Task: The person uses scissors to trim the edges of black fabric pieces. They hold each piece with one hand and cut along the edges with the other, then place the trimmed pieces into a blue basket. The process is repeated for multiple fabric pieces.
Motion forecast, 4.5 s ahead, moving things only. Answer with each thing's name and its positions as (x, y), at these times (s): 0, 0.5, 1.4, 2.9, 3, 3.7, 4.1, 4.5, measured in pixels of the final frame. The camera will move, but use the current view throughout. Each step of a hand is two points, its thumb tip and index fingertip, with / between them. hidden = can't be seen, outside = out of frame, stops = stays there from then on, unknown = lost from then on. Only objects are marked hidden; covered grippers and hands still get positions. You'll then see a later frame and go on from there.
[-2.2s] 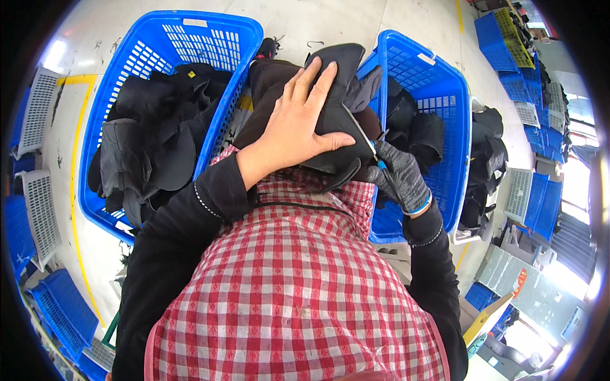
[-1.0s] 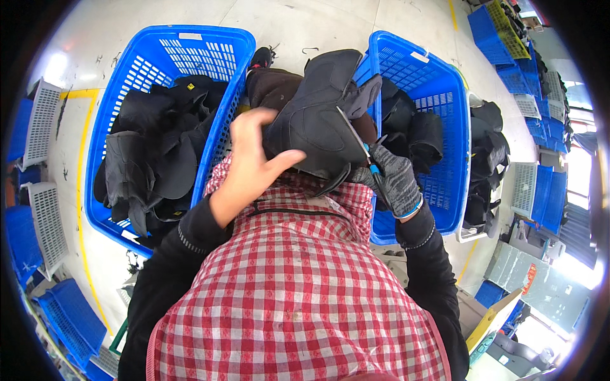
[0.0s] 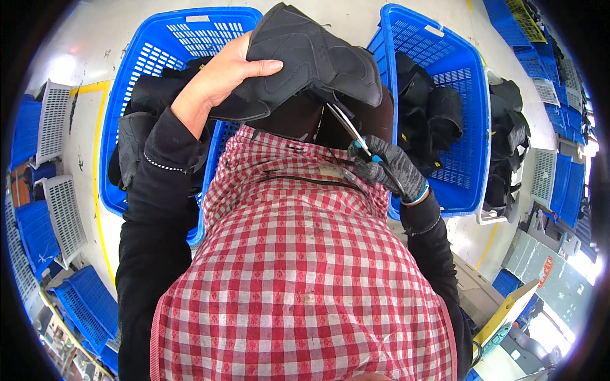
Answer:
black fabric boot upper: (300, 65) (309, 60) (308, 63) (322, 79) (322, 79) (320, 80) (317, 74) (334, 62)
blue-handled scissors: (360, 143) (369, 122) (365, 134) (353, 149) (353, 149) (353, 145) (367, 154) (422, 89)
left hand: (285, 66)/(286, 37) (295, 60)/(296, 30) (297, 65)/(302, 31) (283, 104)/(315, 95) (283, 104)/(315, 95) (279, 100)/(312, 96) (278, 95)/(311, 87) (309, 100)/(324, 71)
right hand: (360, 170)/(351, 149) (366, 151)/(361, 129) (362, 160)/(358, 150) (349, 169)/(345, 165) (349, 170)/(345, 166) (351, 168)/(345, 156) (362, 175)/(364, 150) (396, 94)/(396, 70)

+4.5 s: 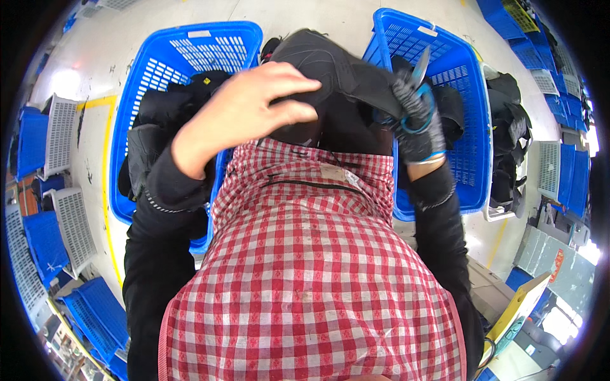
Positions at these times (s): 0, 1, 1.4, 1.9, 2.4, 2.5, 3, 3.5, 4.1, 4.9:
black fabric boot upper: (326, 69) (354, 79) (350, 60) (333, 87) (342, 93) (340, 91) (336, 91) (333, 91) (333, 89) (338, 148)
blue-handled scissors: (414, 88) (407, 113) (405, 115) (374, 125) (400, 153) (396, 146) (388, 134) (379, 138) (373, 141) (407, 82)
left hand: (305, 105)/(317, 78) (340, 150)/(346, 147) (372, 127)/(378, 117) (340, 134)/(339, 123) (347, 134)/(346, 129) (347, 133)/(345, 128) (345, 130)/(346, 125) (341, 128)/(341, 123) (342, 119)/(339, 116) (306, 90)/(311, 71)
right hand: (388, 95)/(387, 71) (385, 127)/(384, 104) (367, 136)/(384, 104) (342, 144)/(343, 129) (407, 168)/(405, 147) (411, 161)/(402, 135) (411, 140)/(397, 122) (405, 143)/(389, 123) (399, 150)/(382, 129) (393, 101)/(385, 75)

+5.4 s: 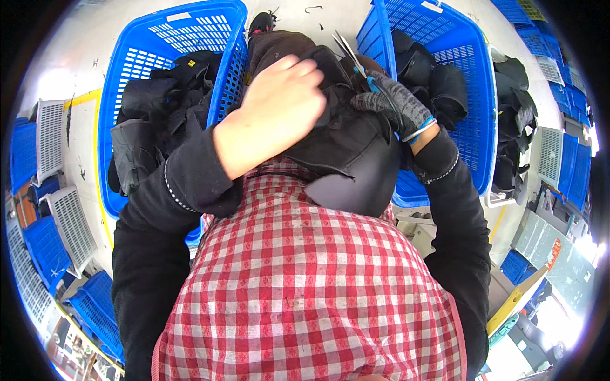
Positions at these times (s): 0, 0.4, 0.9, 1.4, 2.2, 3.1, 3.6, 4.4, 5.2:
black fabric boot upper: (338, 138) (332, 132) (336, 136) (337, 133) (335, 133) (308, 48) (318, 66) (322, 69) (320, 59)
blue-handled scissors: (360, 70) (386, 68) (391, 82) (382, 78) (370, 79) (374, 55) (377, 118) (366, 121) (363, 115)
left hand: (308, 108)/(305, 101) (320, 83)/(325, 75) (331, 85)/(331, 79) (332, 80)/(331, 74) (330, 76)/(330, 71) (324, 102)/(330, 77) (324, 98)/(318, 25) (336, 96)/(326, 25) unknown
right hand: (348, 104)/(344, 80) (381, 93)/(377, 74) (416, 81)/(403, 68) (415, 79)/(400, 64) (402, 86)/(383, 71) (349, 78)/(355, 52) (361, 141)/(364, 113) (356, 144)/(353, 121) (361, 134)/(362, 111)

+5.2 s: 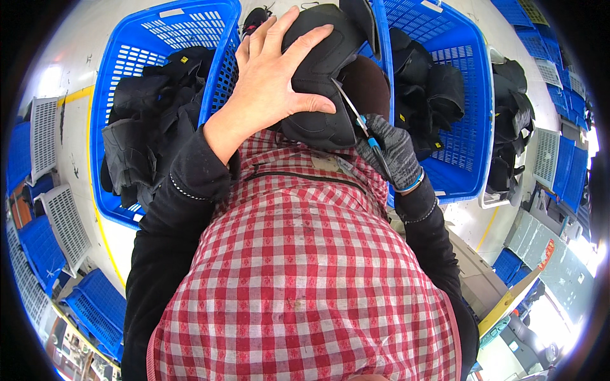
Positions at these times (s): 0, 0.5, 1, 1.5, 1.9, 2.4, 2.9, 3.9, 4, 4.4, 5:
black fabric boot upper: (319, 67) (318, 61) (301, 55) (305, 65) (299, 64) (289, 80) (285, 85) (299, 91) (299, 91) (304, 89) (307, 87)
blue-handled scissors: (361, 122) (353, 121) (470, 75) (372, 99) (429, 107) (395, 74) (347, 88) (354, 117) (354, 117) (358, 114) (358, 113)
right hand: (358, 143)/(361, 118) (344, 141)/(346, 117) (448, 82)/(451, 60) (343, 122)/(352, 102) (390, 117)/(407, 98) (369, 106)/(377, 57) (333, 77)/(328, 56) (351, 147)/(347, 123) (353, 145)/(347, 124) (364, 139)/(353, 125) (363, 138)/(351, 124)

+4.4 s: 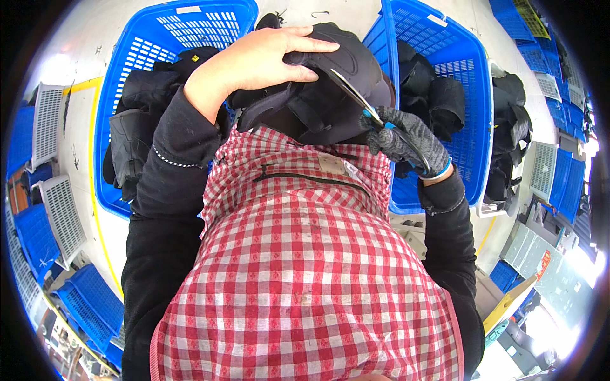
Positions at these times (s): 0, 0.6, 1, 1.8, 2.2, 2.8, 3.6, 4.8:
black fabric boot upper: (322, 88) (325, 87) (325, 84) (333, 82) (333, 81) (331, 79) (316, 81) (315, 80)
blue-handled scissors: (372, 113) (371, 113) (373, 111) (372, 108) (375, 111) (362, 110) (345, 119) (418, 86)
left hand: (309, 72)/(332, 47) (308, 74)/(331, 46) (310, 74)/(332, 47) (323, 78)/(337, 52) (324, 81)/(337, 53) (317, 81)/(335, 47) (268, 87)/(294, 70) (281, 74)/(295, 59)
right hand: (378, 135)/(365, 124) (376, 135)/(363, 124) (374, 134)/(366, 119) (376, 132)/(370, 117) (382, 120)/(368, 122) (372, 124)/(359, 129) (350, 135)/(340, 136) (389, 115)/(384, 94)

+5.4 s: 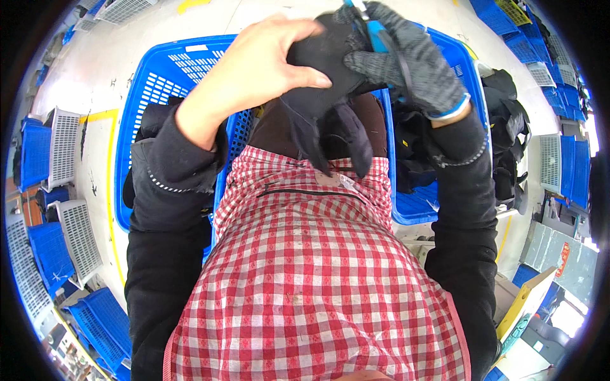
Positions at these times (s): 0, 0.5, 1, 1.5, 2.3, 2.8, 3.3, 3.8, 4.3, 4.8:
black fabric boot upper: (329, 81) (312, 110) (308, 104) (313, 107) stops
blue-handled scissors: (367, 21) (363, 115) (346, 135) (339, 148) (342, 150) (348, 154) (353, 148) (363, 142) (361, 143) (356, 135)
left hand: (324, 73)/(316, 47) (297, 137)/(304, 108) (303, 104)/(300, 90) (318, 125)/(317, 117) (322, 130)/(323, 118) (307, 136)/(310, 127) (306, 140)/(304, 130) (310, 133)/(313, 114) (307, 129)/(304, 127) (308, 132)/(302, 130)
right hand: (356, 59)/(354, 21) (354, 149)/(354, 118) (334, 162)/(332, 143) (331, 171)/(329, 154) (336, 172)/(331, 159) (358, 175)/(336, 159) (354, 176)/(349, 151) (377, 162)/(362, 154) (364, 169)/(358, 140) (364, 156)/(356, 128)

